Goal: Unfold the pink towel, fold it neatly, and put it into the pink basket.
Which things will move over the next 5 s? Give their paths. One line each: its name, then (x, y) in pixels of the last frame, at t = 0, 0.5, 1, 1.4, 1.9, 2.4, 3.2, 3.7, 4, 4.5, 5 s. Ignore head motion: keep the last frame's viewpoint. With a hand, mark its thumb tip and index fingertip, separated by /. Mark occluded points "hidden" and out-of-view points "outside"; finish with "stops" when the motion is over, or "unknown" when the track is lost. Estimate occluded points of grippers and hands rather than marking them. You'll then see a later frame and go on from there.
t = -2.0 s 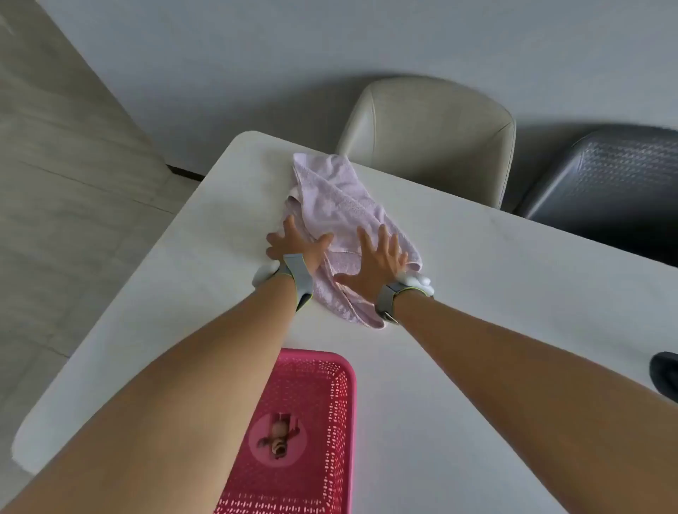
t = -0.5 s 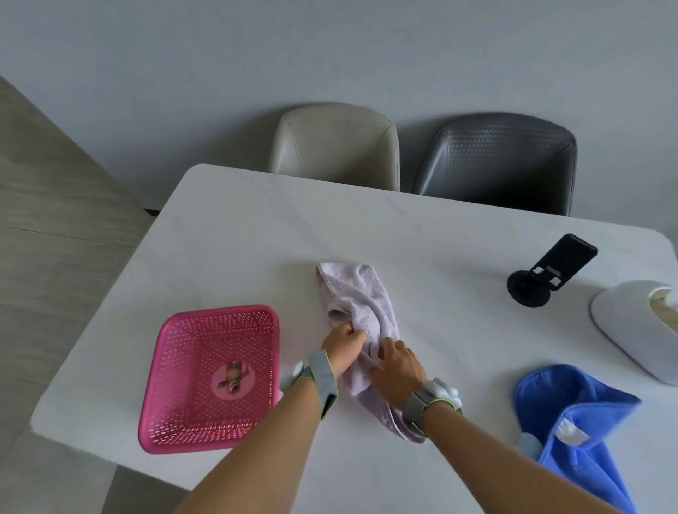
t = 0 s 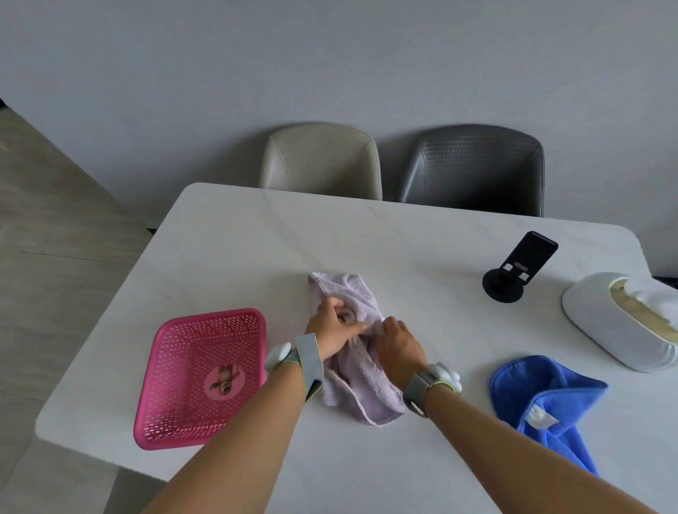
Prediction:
pink towel: (356, 348) (362, 327) (349, 304) (351, 289) (357, 293) (352, 299) (349, 318) (341, 319) (348, 334) (354, 350) (357, 341)
left hand: (368, 324)/(345, 308) (361, 294)/(339, 243) (354, 214)/(359, 218) (342, 206)/(340, 207) (335, 264)/(315, 256) (333, 329)/(314, 342) (324, 341)/(309, 332) (296, 404)/(300, 361) (299, 386)/(293, 373) (289, 400)/(303, 380) (319, 330)/(319, 319)
right hand: (376, 330)/(382, 335) (381, 266)/(388, 264) (410, 300)/(410, 305) (441, 221)/(436, 216) (379, 279)/(400, 299) (335, 336)/(356, 344) (338, 380)/(355, 386) (370, 406)/(374, 408) (422, 437)/(418, 451) (402, 429)/(405, 412) (355, 369)/(372, 336)

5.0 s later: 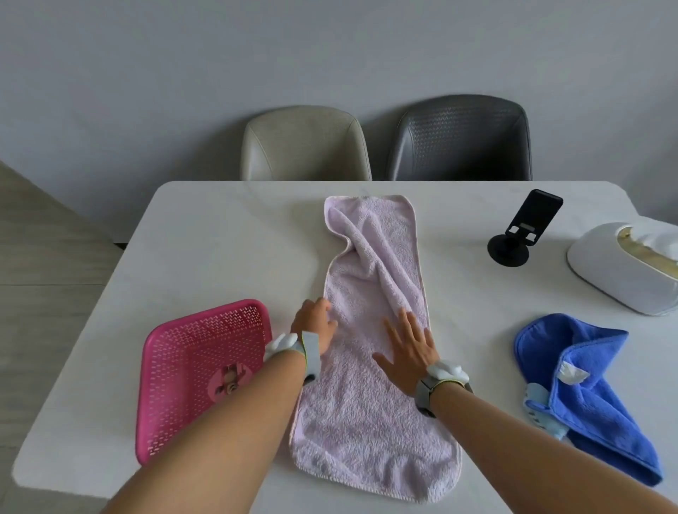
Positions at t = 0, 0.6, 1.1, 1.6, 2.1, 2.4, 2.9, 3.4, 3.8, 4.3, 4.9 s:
pink towel: (374, 323) (378, 312) (383, 316) (385, 320) (381, 328) (373, 352) (374, 344) (375, 318) (374, 297) (375, 283) (373, 279)
left hand: (331, 318)/(329, 307) (353, 261)/(344, 235) (344, 282)/(335, 257) (377, 410)/(369, 401) (342, 464)/(356, 454) outside/(357, 511) (319, 442)/(333, 422) (323, 321)/(334, 314) (326, 268)/(324, 262) (322, 224)/(325, 230) (320, 217)/(317, 219)
right hand: (376, 353)/(388, 316) (401, 312)/(419, 289) (402, 327)/(424, 293) (385, 448)/(396, 434) (401, 493)/(407, 478) outside/(419, 512) (433, 461)/(430, 444) (431, 310)/(430, 316) (425, 258)/(428, 265) (417, 221)/(415, 225) (410, 208)/(410, 213)

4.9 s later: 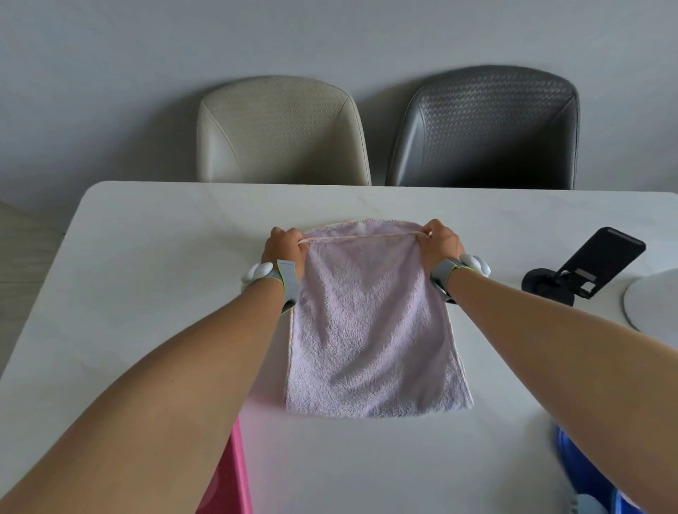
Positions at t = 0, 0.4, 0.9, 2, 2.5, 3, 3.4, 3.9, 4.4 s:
pink towel: (373, 318) (373, 316) (376, 326) (400, 438) (399, 436) (401, 439) (399, 403) (391, 376) (389, 378)
left hand: (304, 242)/(300, 243) (317, 273)/(286, 260) (302, 362)/(283, 363) outside outside (358, 508)/(355, 493) (333, 409)/(343, 378) (318, 338)/(311, 314) (341, 365)/(323, 366)
right hand: (424, 232)/(423, 237) (433, 259)/(444, 263) (456, 367)/(458, 382) outside outside (462, 512)/(454, 496) (455, 379)/(451, 374) (438, 316)/(442, 306) (402, 352)/(391, 337)

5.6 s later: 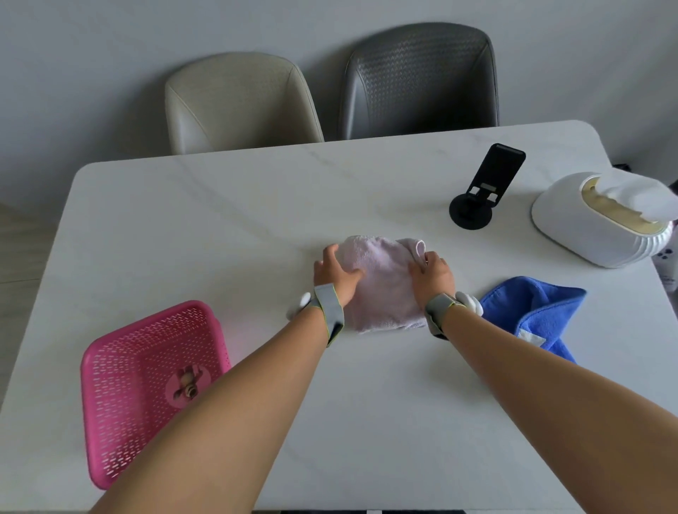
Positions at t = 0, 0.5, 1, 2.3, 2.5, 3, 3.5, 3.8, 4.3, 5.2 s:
pink towel: (383, 284) (372, 302) (365, 296) (407, 310) (411, 308) (393, 308) (255, 330) (157, 358) (130, 375) (149, 361)
left hand: (362, 269)/(336, 248) (367, 320)/(356, 319) (350, 285)/(319, 273) (400, 317)/(385, 291) (425, 337)/(391, 305) (387, 336)/(365, 290) (224, 342)/(224, 294) (123, 358)/(113, 332) (97, 383)/(66, 378) (131, 381)/(133, 359)
right hand: (416, 263)/(419, 266) (375, 260)/(378, 256) (373, 257)/(370, 243) (423, 284)/(437, 276) (428, 282)/(442, 274) (427, 273)/(429, 245) (271, 315)/(277, 301) (171, 350)/(199, 323) (142, 363)/(176, 333) (171, 353)/(193, 323)

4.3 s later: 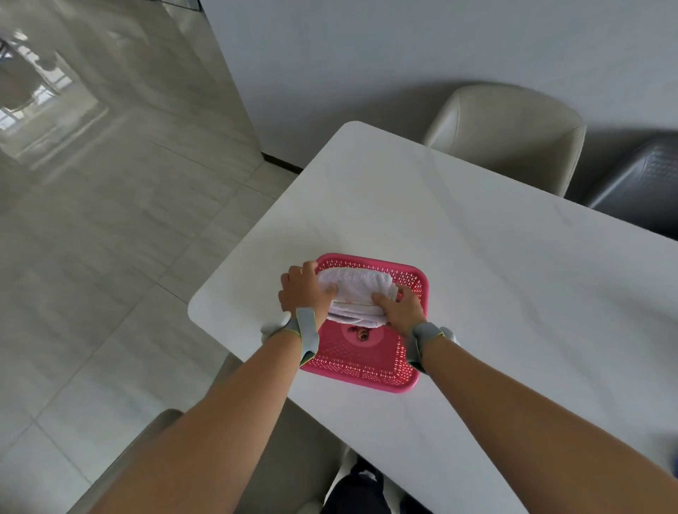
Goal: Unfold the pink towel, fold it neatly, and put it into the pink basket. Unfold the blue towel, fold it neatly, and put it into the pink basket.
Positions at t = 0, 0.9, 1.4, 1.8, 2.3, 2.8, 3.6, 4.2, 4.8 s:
pink towel: (355, 295) (358, 292) (359, 291) (370, 297) stops
blue towel: outside outside outside outside outside outside (658, 502) (630, 477) (591, 395)
left hand: (335, 286)/(314, 268) (342, 299)/(353, 284) (354, 314)/(353, 283) (366, 266)/(377, 252) (583, 303)/(609, 297) outside (646, 462)/(649, 454) (556, 385)/(561, 382) (635, 406)/(618, 405)
right hand: (372, 292)/(390, 285) (374, 297)/(397, 285) (362, 308)/(372, 280) (415, 282)/(418, 258) (659, 353)/(661, 323) outside outside (600, 456)/(587, 408) (675, 350)/(667, 377)

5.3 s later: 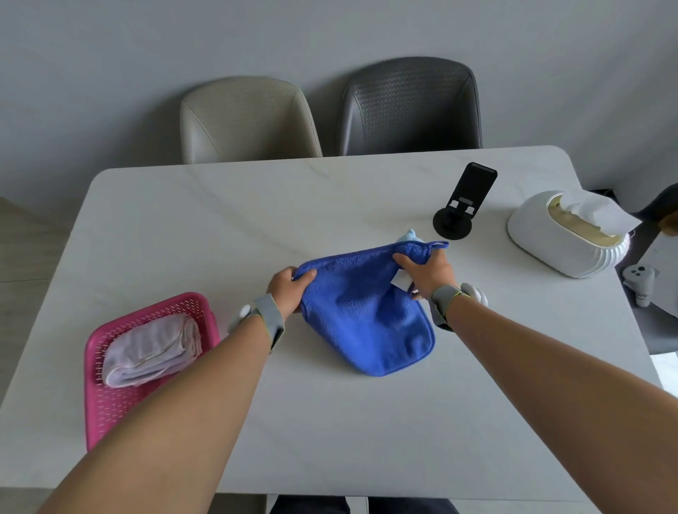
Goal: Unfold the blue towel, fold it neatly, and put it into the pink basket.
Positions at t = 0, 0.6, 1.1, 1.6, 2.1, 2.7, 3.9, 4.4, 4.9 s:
blue towel: (369, 305) (362, 300) (364, 303) (364, 307) (365, 302) (364, 283) (364, 278) (390, 273) (406, 273)
left hand: (314, 271)/(308, 282) (308, 270)/(298, 255) (320, 305)/(300, 304) (301, 334)/(283, 319) (316, 349)/(326, 345) (320, 298)/(335, 286) (320, 260)/(307, 265) (379, 252)/(377, 254) (418, 269)/(422, 263)
right hand: (396, 257)/(413, 261) (405, 247)/(419, 237) (400, 279)/(424, 272) (419, 333)/(430, 325) (382, 367)/(376, 359) (390, 304)/(384, 289) (362, 256)/(357, 251) (392, 239)/(378, 245) (436, 254)/(434, 251)

